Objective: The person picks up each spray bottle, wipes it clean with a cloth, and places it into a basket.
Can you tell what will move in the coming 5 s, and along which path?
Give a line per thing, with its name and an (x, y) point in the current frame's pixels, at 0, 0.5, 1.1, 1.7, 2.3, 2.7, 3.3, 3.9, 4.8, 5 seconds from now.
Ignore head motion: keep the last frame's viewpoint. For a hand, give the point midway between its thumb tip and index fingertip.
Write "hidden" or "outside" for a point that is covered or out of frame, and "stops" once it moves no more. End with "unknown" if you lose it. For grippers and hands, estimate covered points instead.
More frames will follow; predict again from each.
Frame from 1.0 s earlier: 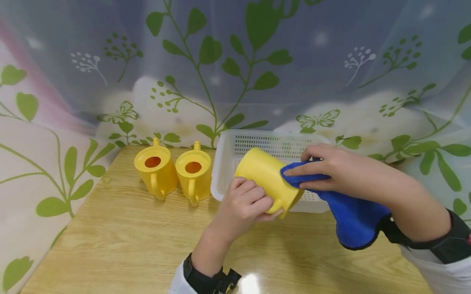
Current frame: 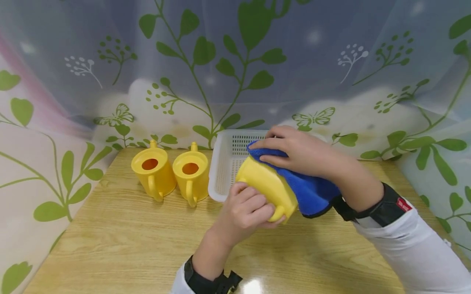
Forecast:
yellow watering can with sprinkler head: (268, 185) (266, 179) (269, 178) (271, 183) (264, 176) stops
blue cloth: (307, 186) (332, 200) (345, 204) (313, 182) (340, 199) (350, 205) (323, 187) (319, 184) (342, 198) (335, 195)
left hand: (274, 210) (270, 205) (270, 208) (273, 212) (265, 206) (264, 205) (268, 209) (265, 206) stops
right hand: (257, 156) (275, 171) (287, 172) (261, 151) (283, 165) (295, 167) (269, 153) (269, 153) (291, 165) (284, 163)

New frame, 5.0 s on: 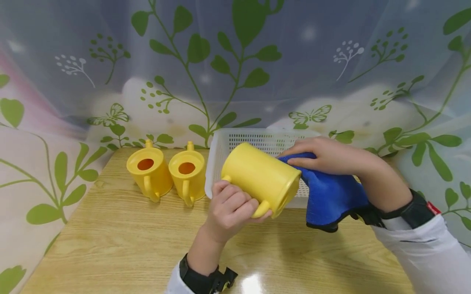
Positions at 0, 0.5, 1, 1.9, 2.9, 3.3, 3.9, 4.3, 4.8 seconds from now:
yellow watering can with sprinkler head: (261, 175) (270, 182) (267, 181) (264, 181) (262, 181) (264, 179) (254, 172) (259, 170) (275, 166)
blue cloth: (331, 193) (319, 180) (329, 193) (344, 201) (344, 200) (357, 201) (362, 215) stops
left hand: (262, 204) (272, 212) (266, 209) (265, 209) (262, 208) (262, 204) (251, 186) (244, 174) (244, 162)
right hand: (280, 161) (266, 151) (276, 162) (297, 171) (295, 174) (316, 168) (347, 171) stops

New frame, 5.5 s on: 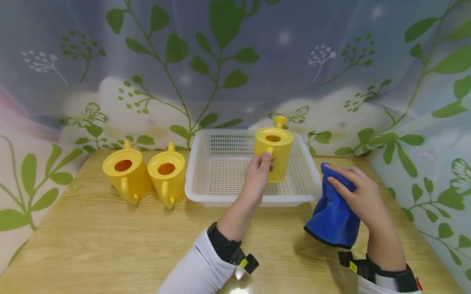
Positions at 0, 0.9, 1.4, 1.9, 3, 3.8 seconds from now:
yellow watering can with sprinkler head: (274, 154) (286, 167) (284, 169) (282, 168) (280, 172) (280, 172)
blue cloth: (333, 212) (338, 212) (339, 213) (337, 214) (343, 216) (344, 215)
left hand: (270, 156) (290, 181) (290, 189) (287, 191) (172, 169) (160, 181)
right hand: (322, 171) (326, 171) (326, 172) (325, 173) (330, 171) (332, 171)

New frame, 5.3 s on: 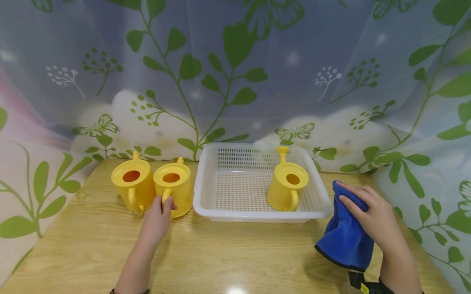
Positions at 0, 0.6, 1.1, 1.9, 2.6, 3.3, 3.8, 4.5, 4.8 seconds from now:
yellow watering can with plain spout: (174, 188) (164, 179) (174, 178) (230, 183) (247, 187) (244, 181) (245, 188) (242, 182) (242, 183)
blue cloth: (347, 233) (346, 231) (347, 230) (311, 220) (301, 218) (298, 223) (277, 209) (291, 227) (294, 236)
left hand: (176, 198) (163, 188) (164, 184) (202, 178) (222, 178) (224, 180) (226, 182) (219, 179) (218, 179)
right hand: (333, 188) (333, 187) (332, 186) (293, 180) (256, 207) (250, 205) (246, 177) (246, 205) (249, 211)

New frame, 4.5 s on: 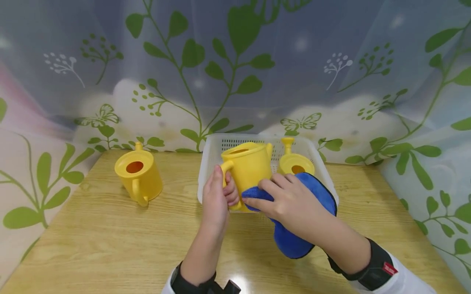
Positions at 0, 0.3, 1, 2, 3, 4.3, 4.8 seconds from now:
blue cloth: (298, 220) (300, 229) (283, 197) (293, 216) (289, 211) (285, 187) (294, 220)
right hand: (252, 198) (255, 205) (247, 169) (256, 193) (250, 187) (254, 158) (259, 196)

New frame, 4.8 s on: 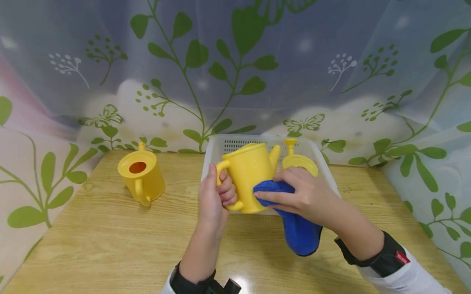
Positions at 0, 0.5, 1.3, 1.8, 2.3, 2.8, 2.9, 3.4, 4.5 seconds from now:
blue cloth: (298, 221) (296, 214) (291, 185) (292, 213) (293, 214) (293, 181) (292, 181) (290, 198) (293, 199)
right hand: (262, 197) (263, 190) (262, 158) (267, 193) (269, 193) (265, 149) (265, 147) (265, 168) (269, 162)

